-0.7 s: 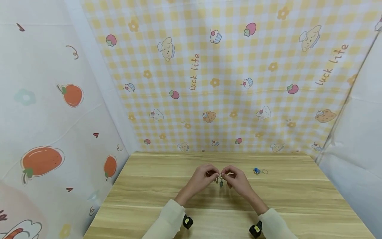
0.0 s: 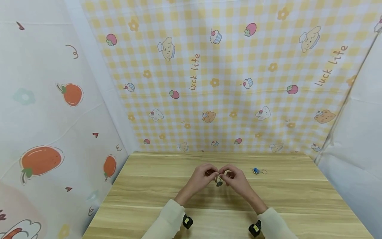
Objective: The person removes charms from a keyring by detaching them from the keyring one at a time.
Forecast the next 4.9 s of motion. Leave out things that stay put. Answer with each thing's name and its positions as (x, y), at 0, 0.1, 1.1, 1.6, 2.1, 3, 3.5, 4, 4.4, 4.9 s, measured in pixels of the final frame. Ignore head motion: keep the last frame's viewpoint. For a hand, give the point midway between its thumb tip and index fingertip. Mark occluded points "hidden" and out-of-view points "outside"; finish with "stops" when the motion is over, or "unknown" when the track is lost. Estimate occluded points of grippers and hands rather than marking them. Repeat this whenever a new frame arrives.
green charm with small ring: (220, 183) (220, 184) (218, 182) (218, 184) (220, 184) (226, 177) (234, 177) (244, 177) (251, 177) (257, 178)
metal keyring with key: (217, 177) (217, 177) (215, 177) (215, 178) (216, 179) (212, 178) (208, 177) (204, 175) (203, 174) (199, 177)
left hand: (218, 175) (218, 175) (216, 175) (216, 175) (217, 178) (213, 176) (209, 174) (205, 172) (202, 170) (196, 172)
right hand: (218, 175) (218, 175) (217, 174) (216, 176) (218, 175) (227, 172) (237, 172) (247, 172) (255, 172) (261, 173)

